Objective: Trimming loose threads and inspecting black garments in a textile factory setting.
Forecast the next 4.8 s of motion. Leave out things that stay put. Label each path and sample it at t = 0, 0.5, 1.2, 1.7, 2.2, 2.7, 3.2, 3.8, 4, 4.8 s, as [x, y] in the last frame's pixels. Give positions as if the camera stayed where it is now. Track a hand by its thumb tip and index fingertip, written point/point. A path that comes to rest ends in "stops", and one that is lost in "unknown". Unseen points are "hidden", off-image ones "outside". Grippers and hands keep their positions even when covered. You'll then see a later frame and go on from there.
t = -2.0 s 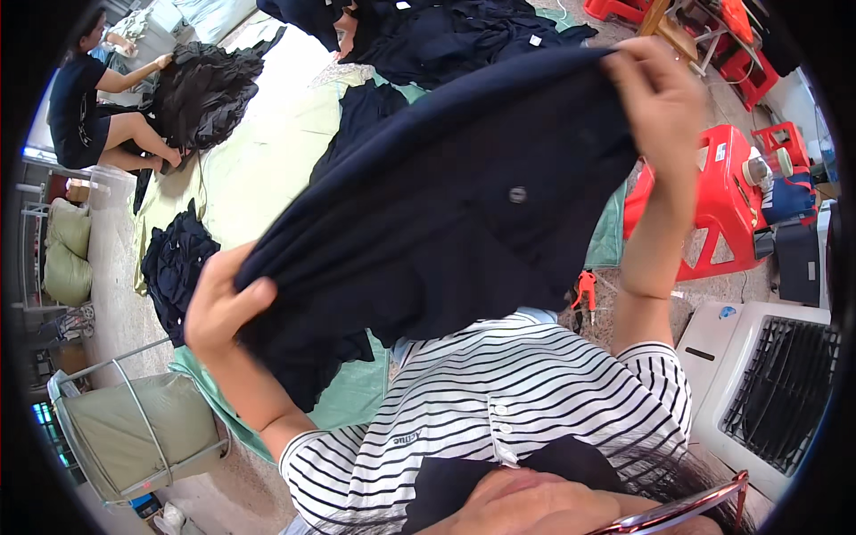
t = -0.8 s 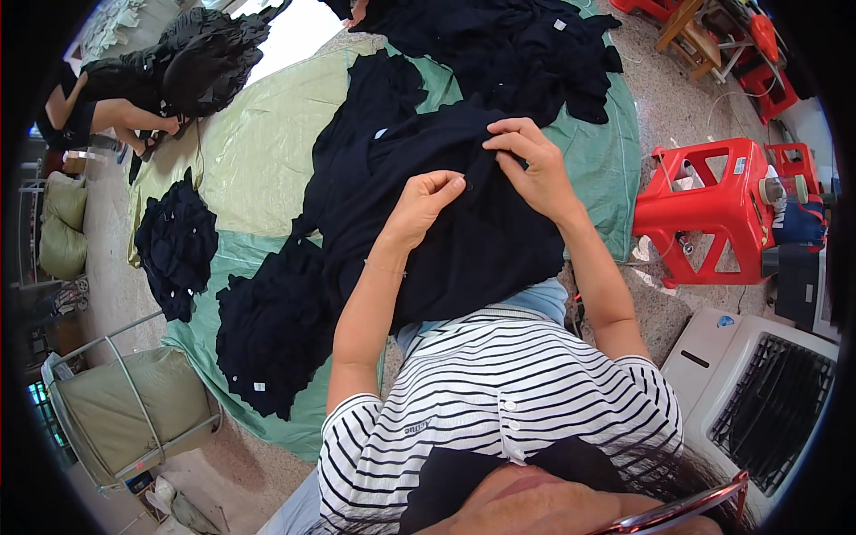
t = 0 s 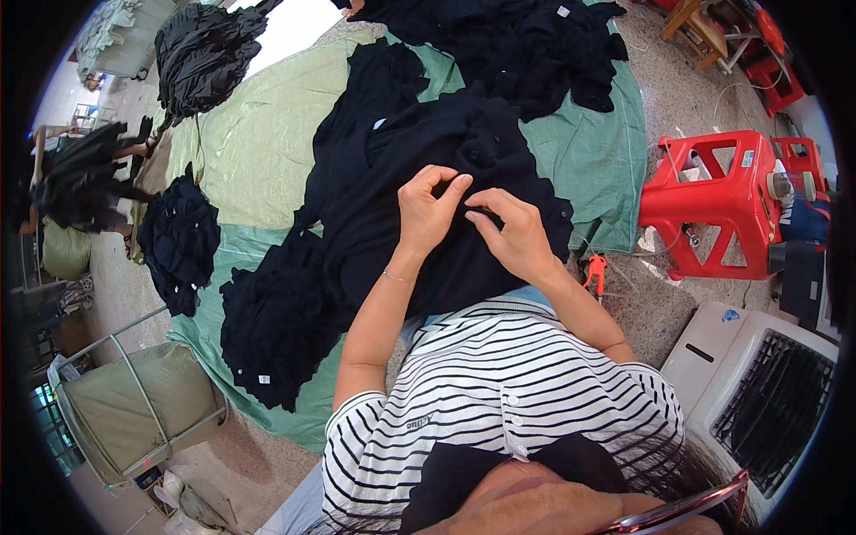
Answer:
dark navy buttoned garment: [448, 214] [452, 223] [452, 225] [453, 225] [456, 229] [457, 233] [457, 230] [457, 227] [456, 229] [465, 226]
left hand: [463, 176]/[457, 177] [469, 201]/[468, 210] [466, 220]/[464, 212] [467, 199]/[469, 219] [483, 189]/[481, 201] [476, 209]/[477, 220] [482, 230]/[478, 223] [478, 228]/[476, 226] [475, 227]/[475, 228] [544, 199]/[525, 191]
right hand: [471, 217]/[479, 209] [478, 214]/[482, 206] [480, 214]/[482, 207] [475, 220]/[481, 215] [478, 243]/[488, 229] [493, 226]/[494, 213] [496, 230]/[495, 221] [488, 217]/[487, 217] [488, 221]/[486, 223] [504, 227]/[502, 211]

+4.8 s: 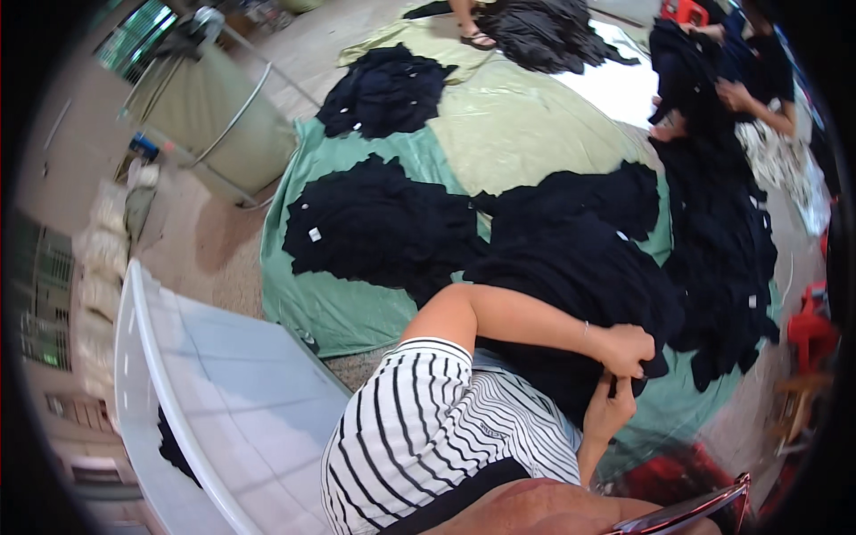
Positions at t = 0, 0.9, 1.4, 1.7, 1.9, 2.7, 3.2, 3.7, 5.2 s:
dark navy buttoned garment: [582, 341] [578, 339] [570, 338] [575, 339] [571, 345] [570, 345] [568, 344] [567, 346] [479, 155]
left hand: [635, 379]/[630, 362] [629, 346]/[617, 333] [611, 361]/[599, 361] [594, 369]/[583, 366] [604, 346]/[597, 350] [595, 366]/[582, 367] [594, 367]/[581, 371] [580, 374]/[564, 363] [402, 77]/[425, 54]
right hand: [605, 368]/[614, 358] [617, 380]/[623, 377] [607, 372]/[613, 372] [599, 372]/[609, 369] [591, 380]/[600, 378] [589, 382]/[598, 381] [589, 376]/[598, 376] [587, 383]/[597, 379] [708, 355]/[717, 337]

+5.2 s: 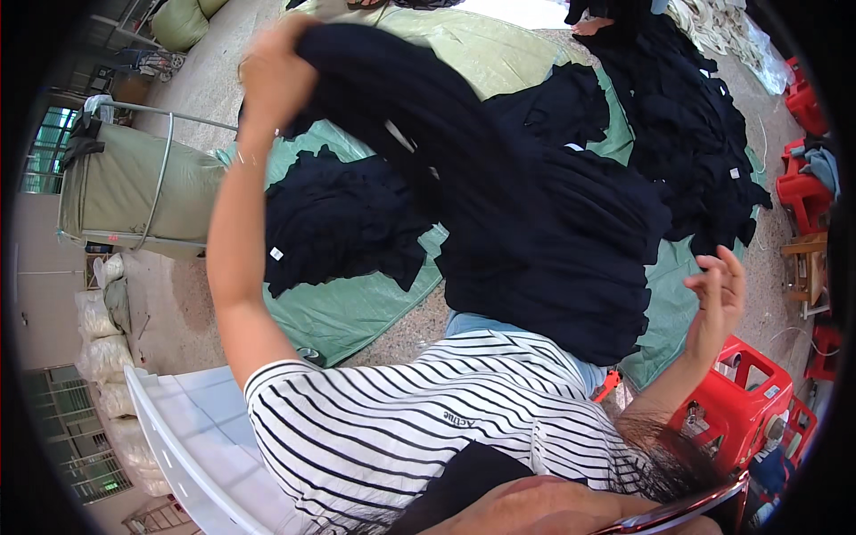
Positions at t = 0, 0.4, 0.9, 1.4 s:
dark navy buttoned garment: [408, 107] [357, 51] stops
dark navy garment: [551, 267] [551, 267] [586, 300] [648, 343]
left hand: [298, 54]/[316, 21] [419, 130]/[414, 124] [579, 295]/[589, 285] [518, 320]/[535, 303]
right hand: [714, 269]/[719, 248] [646, 280]/[657, 263] [636, 381]/[640, 374] [776, 375]/[778, 374]

